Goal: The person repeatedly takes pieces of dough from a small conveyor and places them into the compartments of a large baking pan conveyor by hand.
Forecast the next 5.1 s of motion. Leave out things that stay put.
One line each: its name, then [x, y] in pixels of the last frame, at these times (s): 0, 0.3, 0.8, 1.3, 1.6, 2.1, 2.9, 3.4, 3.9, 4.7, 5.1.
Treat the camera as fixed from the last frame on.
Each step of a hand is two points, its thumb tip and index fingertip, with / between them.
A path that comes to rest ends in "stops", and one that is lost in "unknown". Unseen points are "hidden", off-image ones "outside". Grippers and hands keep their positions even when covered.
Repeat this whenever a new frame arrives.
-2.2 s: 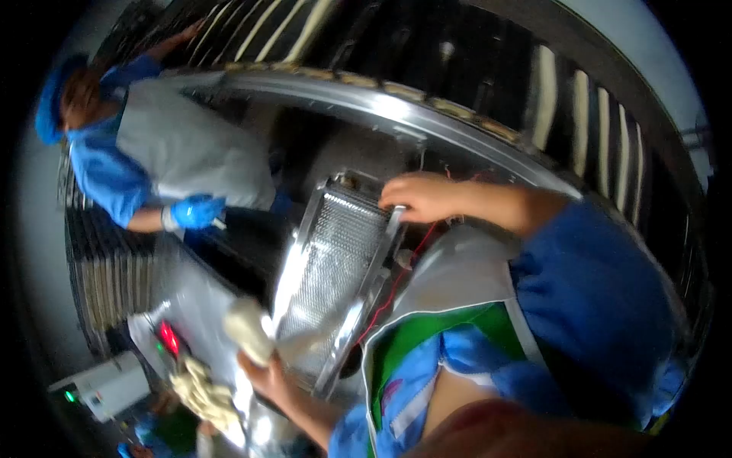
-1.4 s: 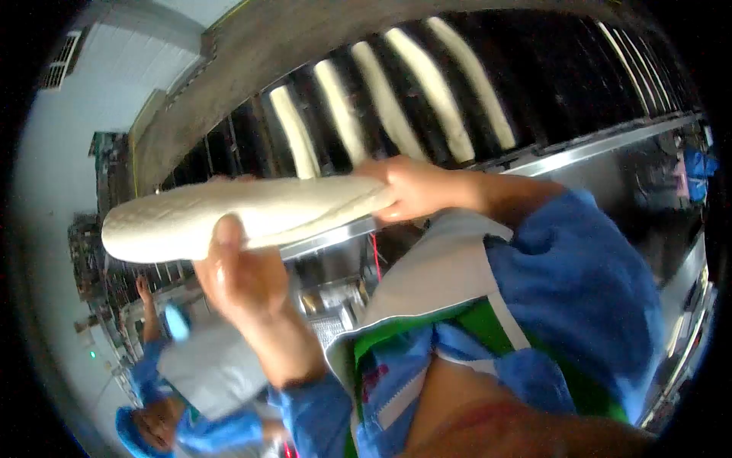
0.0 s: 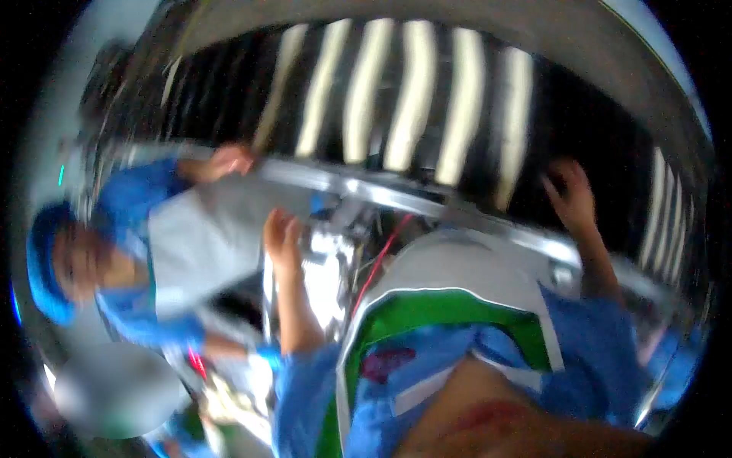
long dough log: hidden hidden [275, 398] [278, 390] [283, 393] [250, 386] [405, 107] [403, 118] stops
left hand: [293, 223]/[276, 210] [298, 291]/[283, 287] [301, 375]/[292, 378] [282, 385]/[280, 384] [288, 373]/[280, 371] [225, 421]/[215, 414] [384, 188]/[384, 175] [299, 282]/[294, 276] [297, 382]/[289, 382] [289, 392]/[276, 395] [290, 393]/[277, 392]
right hand: [549, 183]/[553, 165] [499, 250]/[511, 232] [481, 212]/[491, 192] [434, 230]/[452, 202] [435, 231]/[430, 208] [352, 297]/[326, 268] [411, 148]/[395, 143] [395, 156]/[394, 141] [424, 219]/[434, 188] [427, 208]/[443, 172] [441, 199]/[453, 165]

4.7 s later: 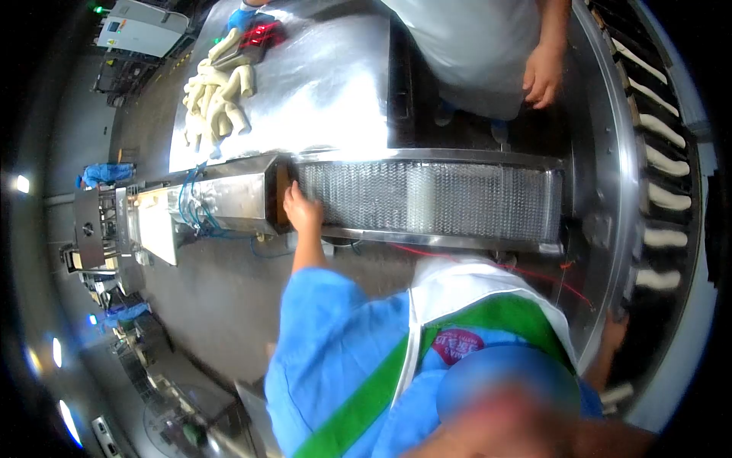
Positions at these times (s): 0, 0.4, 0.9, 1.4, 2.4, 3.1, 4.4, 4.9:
long dough log: hidden hidden hidden [322, 196] [683, 342] [650, 312] stops
long dough log: hidden hidden hidden hidden hidden hidden [315, 197] [331, 220]
left hand: [313, 201]/[294, 183] [310, 203]/[298, 182] [308, 199]/[299, 178] [319, 193]/[316, 179] unknown
right hand: [609, 310]/[629, 314] [610, 314]/[627, 316] [608, 313]/[627, 314] [603, 322]/[621, 321] [601, 344]/[620, 332] [648, 313]/[650, 305] [624, 311]/[632, 306] [621, 324]/[631, 312]

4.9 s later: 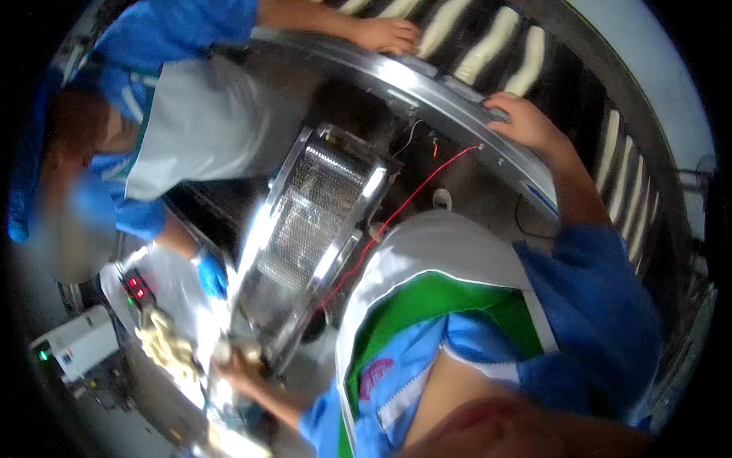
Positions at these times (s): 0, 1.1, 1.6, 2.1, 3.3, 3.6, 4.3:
long dough log: [234, 355] [564, 103] [561, 90] stops
left hand: [233, 343]/[217, 347] [539, 141]/[555, 131] [353, 237]/[346, 226] [275, 336]/[264, 336] [263, 346]/[246, 354] [263, 347]/[246, 357] [249, 334]/[237, 330]
right hand: [495, 127]/[490, 105] [575, 127]/[567, 107] [547, 129]/[544, 120] [482, 120]/[484, 108] [447, 168]/[445, 148] [448, 160]/[445, 142] [469, 173]/[467, 153]

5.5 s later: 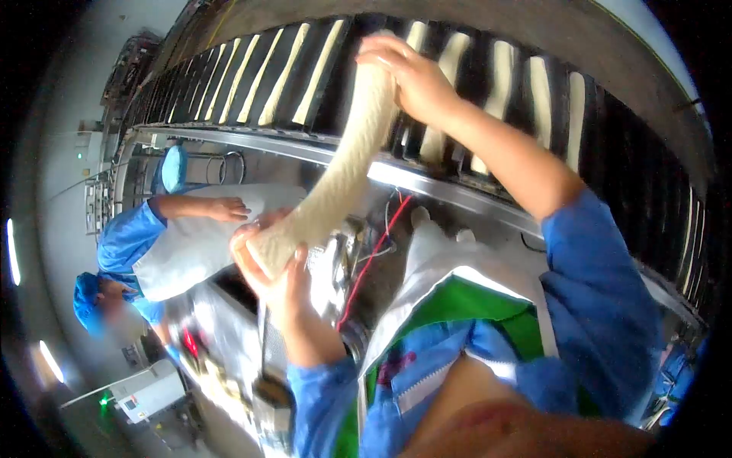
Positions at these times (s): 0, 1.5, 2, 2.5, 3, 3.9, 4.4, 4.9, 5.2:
long dough log: hidden [280, 370] [280, 370] [279, 364] [243, 346] [392, 60] [346, 61] stops
left hand: [300, 250]/[249, 220] [342, 310]/[324, 305] [309, 373]/[296, 373] [284, 322]/[277, 317] [218, 357]/[198, 352] [348, 182]/[337, 168] [312, 345]/[303, 344] [291, 384]/[280, 387] [287, 387]/[276, 389]
right hand: [387, 76]/[361, 63] [552, 190]/[553, 174] [481, 188]/[496, 161] [423, 188]/[437, 151] [467, 171]/[476, 139] [390, 99]/[385, 88] [369, 151]/[374, 128] [363, 144]/[370, 110] [372, 143]/[383, 108]

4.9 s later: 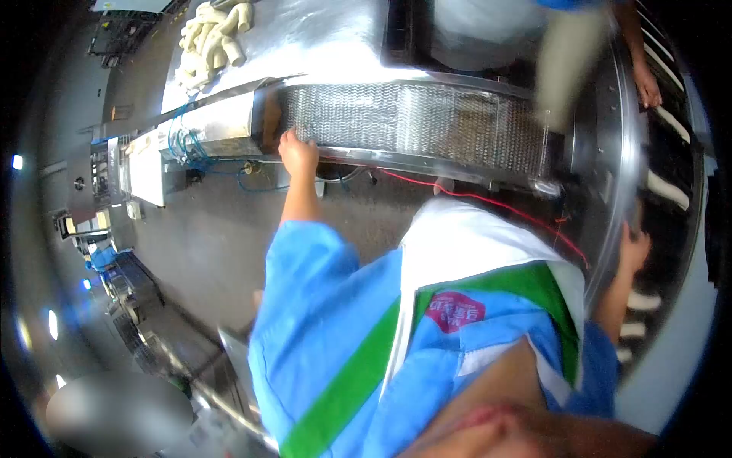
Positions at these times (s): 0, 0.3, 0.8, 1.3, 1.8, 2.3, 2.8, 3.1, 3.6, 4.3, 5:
long dough log: hidden hidden [283, 108] [304, 108] [285, 105] [672, 148] [670, 262] [669, 250] [700, 265] [669, 227] [655, 192]
left hand: [311, 142]/[295, 127] [295, 134]/[280, 120] [297, 138]/[280, 120] [311, 112]/[309, 100] [303, 111]/[285, 96] unknown
right hand: [625, 224]/[642, 231] [624, 231]/[640, 241] [617, 251]/[633, 262] [612, 264]/[628, 275] [615, 260]/[631, 266] [620, 258]/[634, 251] [633, 266]/[644, 260] [642, 263]/[645, 259] [633, 249]/[644, 244] [636, 244]/[640, 239] [653, 196]/[649, 186]

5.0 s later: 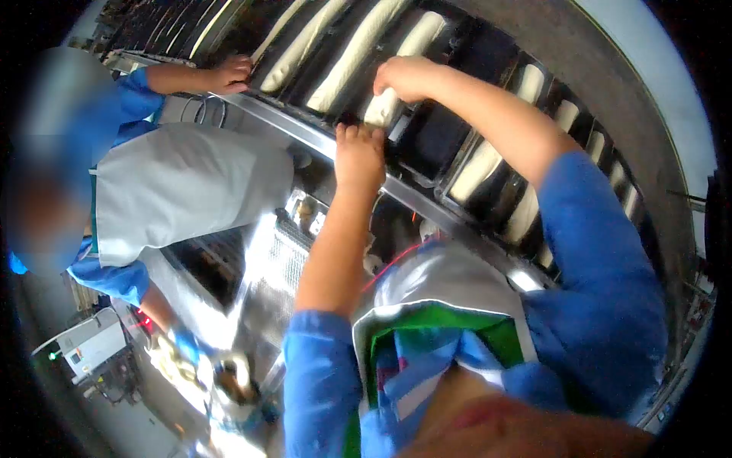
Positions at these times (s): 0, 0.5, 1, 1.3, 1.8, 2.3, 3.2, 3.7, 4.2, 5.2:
long dough log: [403, 69] [369, 65] [334, 37] [334, 37] [334, 37] [334, 37] [334, 37] [334, 37] hidden hidden
long dough log: hidden hidden hidden [231, 375] [239, 372] [198, 366] [649, 260] [617, 224] [603, 200] [603, 200]
left hand: [374, 146]/[376, 136] [328, 144]/[333, 135] [296, 252]/[280, 233] [266, 358]/[253, 356] [246, 350]/[238, 344] [171, 395]/[158, 388] [592, 286]/[618, 268] [422, 208]/[423, 186] [295, 315]/[284, 310] [258, 338]/[247, 331]
right hand: [397, 87]/[384, 89] [372, 63]/[361, 55] [344, 157]/[352, 133] [356, 139]/[353, 105] [444, 200]/[455, 169] [470, 212]/[485, 185] [647, 205]/[652, 192] [595, 229]/[607, 212] [531, 150]/[542, 119] [401, 250]/[388, 220]

